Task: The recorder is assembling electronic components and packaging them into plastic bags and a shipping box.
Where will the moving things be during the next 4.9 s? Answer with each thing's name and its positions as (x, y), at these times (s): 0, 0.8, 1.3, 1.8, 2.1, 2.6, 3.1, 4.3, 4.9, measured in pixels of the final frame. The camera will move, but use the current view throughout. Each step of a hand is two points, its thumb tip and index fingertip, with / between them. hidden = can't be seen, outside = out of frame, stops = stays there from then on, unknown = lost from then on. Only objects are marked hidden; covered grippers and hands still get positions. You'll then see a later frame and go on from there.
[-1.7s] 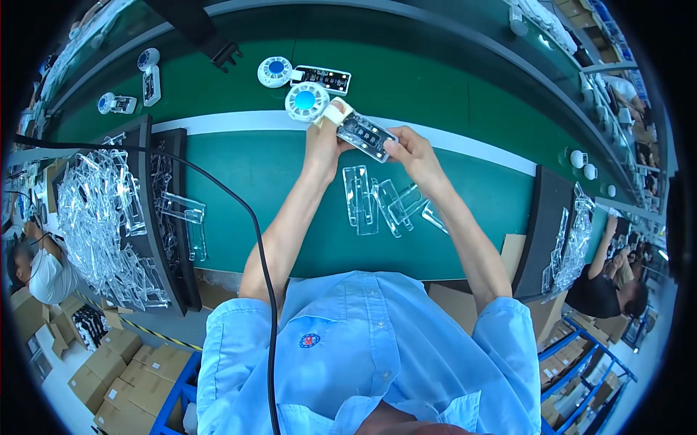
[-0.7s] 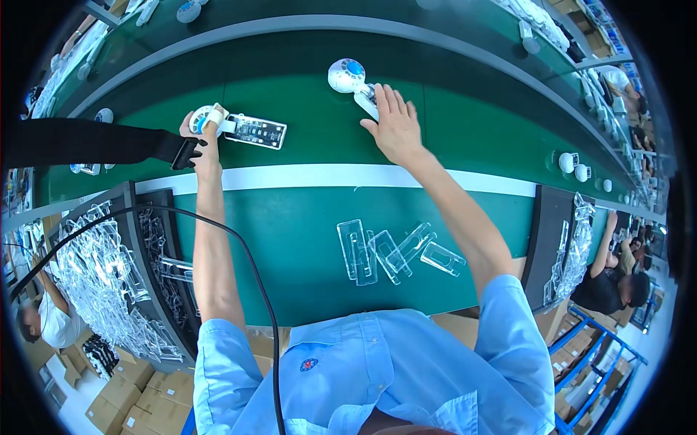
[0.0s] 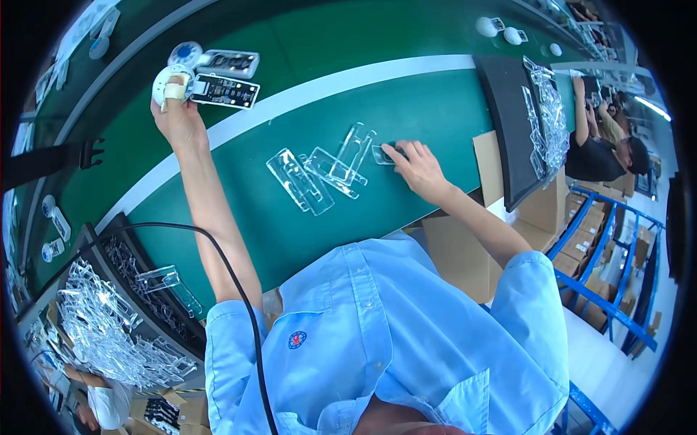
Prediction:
white handheld fan: (205, 89) (470, 66) (464, 70) (477, 78) (452, 63) (267, 51) (238, 45) stops
white handheld fan: (490, 26) (490, 26) (490, 26) (490, 26) (490, 26) (490, 26) (490, 26) (439, 41) (428, 77)
clear plastic cover: (389, 154) (439, 128) (417, 89) (423, 88) (413, 76) (265, 57) hidden hidden hidden
clear plastic cover: (354, 151) (354, 151) (354, 151) (354, 151) (354, 151) (350, 145) (427, 107) (431, 54) (440, 90)
left hand: (174, 79)/(166, 77) (373, 33)/(364, 35) (392, 50)/(361, 52) (403, 69)/(395, 63) (402, 61)/(379, 48) (235, 49)/(226, 54) (361, 150)/(339, 125) (389, 24)/(357, 25) (405, 73)/(386, 65)
right hand: (399, 166)/(390, 147) (439, 123)/(422, 122) (412, 107)/(419, 74) (423, 93)/(422, 65) (411, 44)/(395, 68) (361, 153)/(342, 146) (433, 112)/(428, 97) (419, 76)/(417, 42) (419, 106)/(418, 72)

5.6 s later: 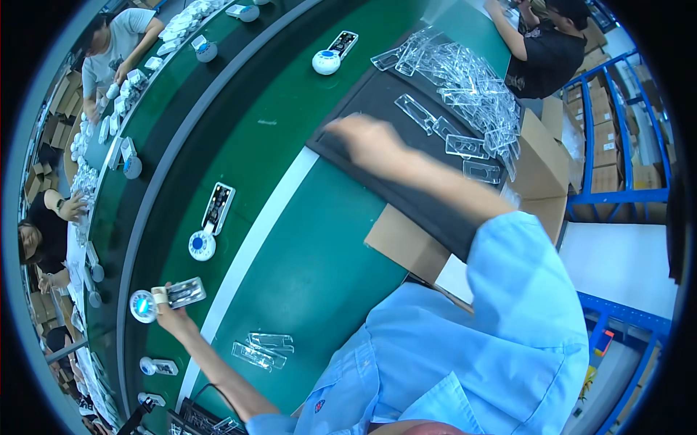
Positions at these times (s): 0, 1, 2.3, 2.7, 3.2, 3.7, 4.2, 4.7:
white handheld fan: (166, 299) (155, 352) stops
white handheld fan: (210, 221) (195, 273) (248, 314) (260, 322) (260, 268) (178, 238) (157, 312) (157, 312)
white handheld fan: (334, 52) (334, 52) (334, 52) (334, 52) (334, 52) (334, 52) (236, 179) (245, 301)
clear plastic cover: (185, 293) (163, 349) (163, 349) (163, 349) (163, 349) (163, 349) hidden hidden
clear plastic cover: (415, 113) (333, 169) (268, 295) (278, 296) (283, 253) (191, 243) (166, 317) (166, 317)
clear plastic cover: hidden hidden (453, 153) (453, 153) (453, 153) (434, 144) (317, 215) (307, 246)
left hand: (156, 291)/(160, 286) (185, 256)/(169, 267) (260, 286)/(246, 275) (277, 296)/(256, 276) (261, 253)/(257, 243) (172, 239)/(158, 248) (237, 192)/(209, 199) (209, 291)/(213, 280)
right hand: (353, 143)/(331, 131) (351, 179)/(342, 148) (281, 248)/(274, 243) (294, 226)/(290, 250) (289, 213)/(291, 232) (445, 157)/(438, 136) (316, 204)/(316, 177) (330, 248)/(296, 251)

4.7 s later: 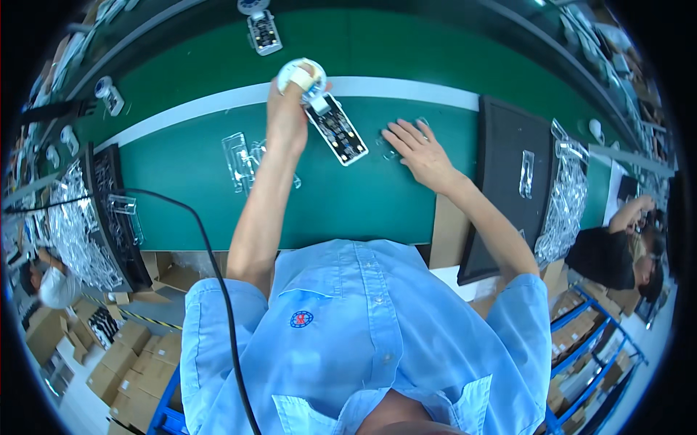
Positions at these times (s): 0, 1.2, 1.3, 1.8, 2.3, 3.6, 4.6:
white handheld fan: (321, 111) (353, 119) (364, 129) (387, 85) (149, 76) stops
clear plastic cover: (401, 139) (381, 131) (392, 136) (400, 111) (151, 77) stops
left hand: (303, 66)/(306, 66) (373, 116)/(364, 97) (391, 129)/(373, 100) (403, 71)/(401, 72) (249, 65)/(233, 43) (489, 257)/(494, 238) (490, 260)/(491, 246)
right hand: (406, 161)/(389, 132) (409, 111)/(396, 103) (428, 107)/(400, 123) (446, 104)/(430, 112) (520, 189)/(522, 166) (476, 282)/(475, 292) (493, 262)/(484, 255)

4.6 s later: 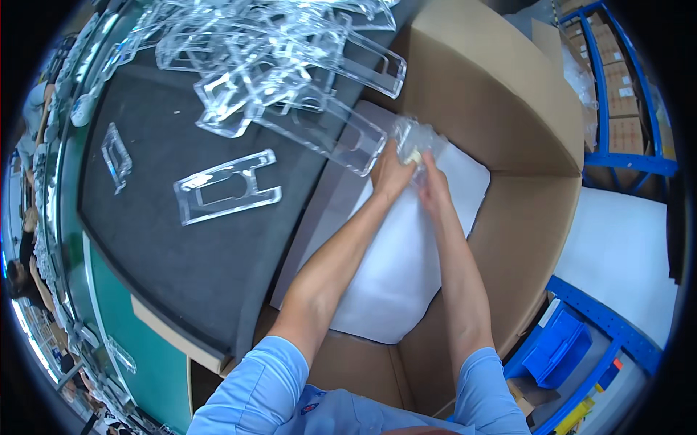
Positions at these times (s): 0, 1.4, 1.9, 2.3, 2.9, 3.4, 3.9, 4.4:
clear plastic bags of covers: (416, 147) (143, 401) (140, 399) (140, 397) (129, 414) (116, 416) (122, 432) (147, 405)
left hand: (414, 158)/(395, 141) (145, 410)/(144, 393) (150, 403)/(144, 391) (150, 400)/(146, 388) (126, 406)/(122, 406) (116, 417)/(112, 415) outside/(113, 424) (134, 403)/(132, 398)
right hand: (427, 150)/(413, 156) (145, 397)/(143, 406) (129, 398)/(119, 381) (124, 392)/(121, 391) (119, 405)/(117, 409) (105, 401)/(104, 407) (119, 428)/(115, 430) (145, 373)/(138, 367)

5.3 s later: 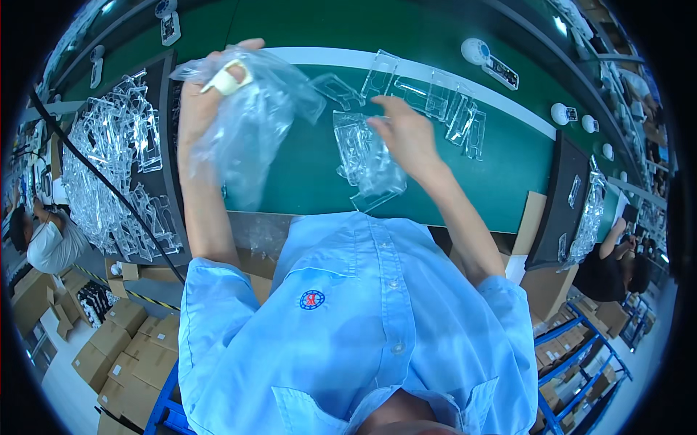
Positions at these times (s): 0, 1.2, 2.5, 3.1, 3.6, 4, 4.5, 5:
white handheld fan: (489, 62) (489, 62) (392, 22) (416, 54) (408, 67) (372, 71) (383, 97) (404, 100)
clear plastic bags of covers: (248, 117) (246, 252) hidden hidden hidden hidden hidden hidden
clear plastic cover: hidden hidden (412, 181) (495, 55) (475, 80) (477, 55) hidden hidden
left hand: (247, 71)/(252, 52) (245, 229)/(252, 217) (369, 12)/(345, 16) (399, 26)/(377, 27) (388, 50)/(381, 42) (375, 68)/(369, 56) (429, 112)/(380, 57) (443, 128)/(404, 66)
right hand: (377, 122)/(380, 110) (361, 94)/(333, 81) (414, 194)/(402, 179) (433, 93)/(456, 54) (412, 112)/(428, 67) (417, 83)/(425, 59) (459, 63)/(419, 67) (476, 61)/(437, 73)

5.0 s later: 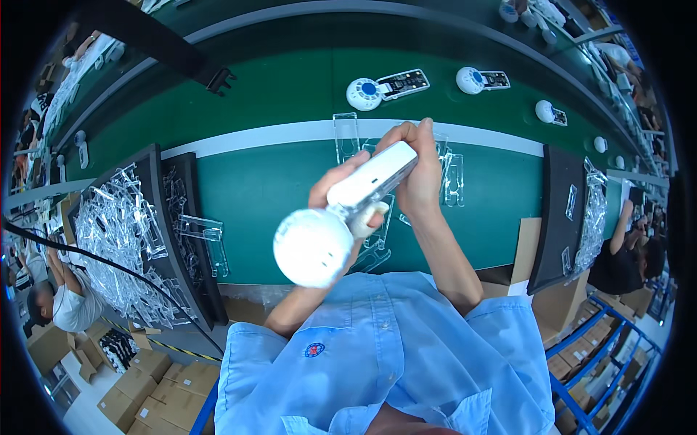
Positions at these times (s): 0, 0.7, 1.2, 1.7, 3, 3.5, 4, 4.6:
white handheld fan: (345, 209) (339, 154) (228, 77) (158, 107) stops
white handheld fan: (387, 88) (387, 88) (387, 88) (310, 55) (296, 170) (313, 156) (339, 94) (249, 46)
clear plastic cover: hidden (375, 144) (247, 88) (165, 115) (165, 115) (165, 115) (165, 115) hidden
clear plastic cover: (346, 135) (346, 135) (344, 138) (344, 164) (331, 145) (339, 149) (314, 134) (229, 101)
clear plastic cover: (408, 149) (408, 149) (408, 149) (408, 149) (408, 149) (408, 149) (408, 149) (395, 167)
left hand: (391, 222)/(346, 166) (346, 160)/(325, 134) (225, 73)/(231, 78) (287, 97)/(271, 101) (292, 108)/(290, 105) (316, 130)/(318, 114) (285, 114)/(286, 109) (232, 80)/(214, 83)
right hand: (431, 120)/(391, 147) (404, 104)/(371, 135) (358, 150)/(341, 135) (364, 167)/(343, 157) (340, 165)/(337, 124) (360, 132)/(367, 113) (346, 103)/(336, 122) (416, 177)/(396, 165)

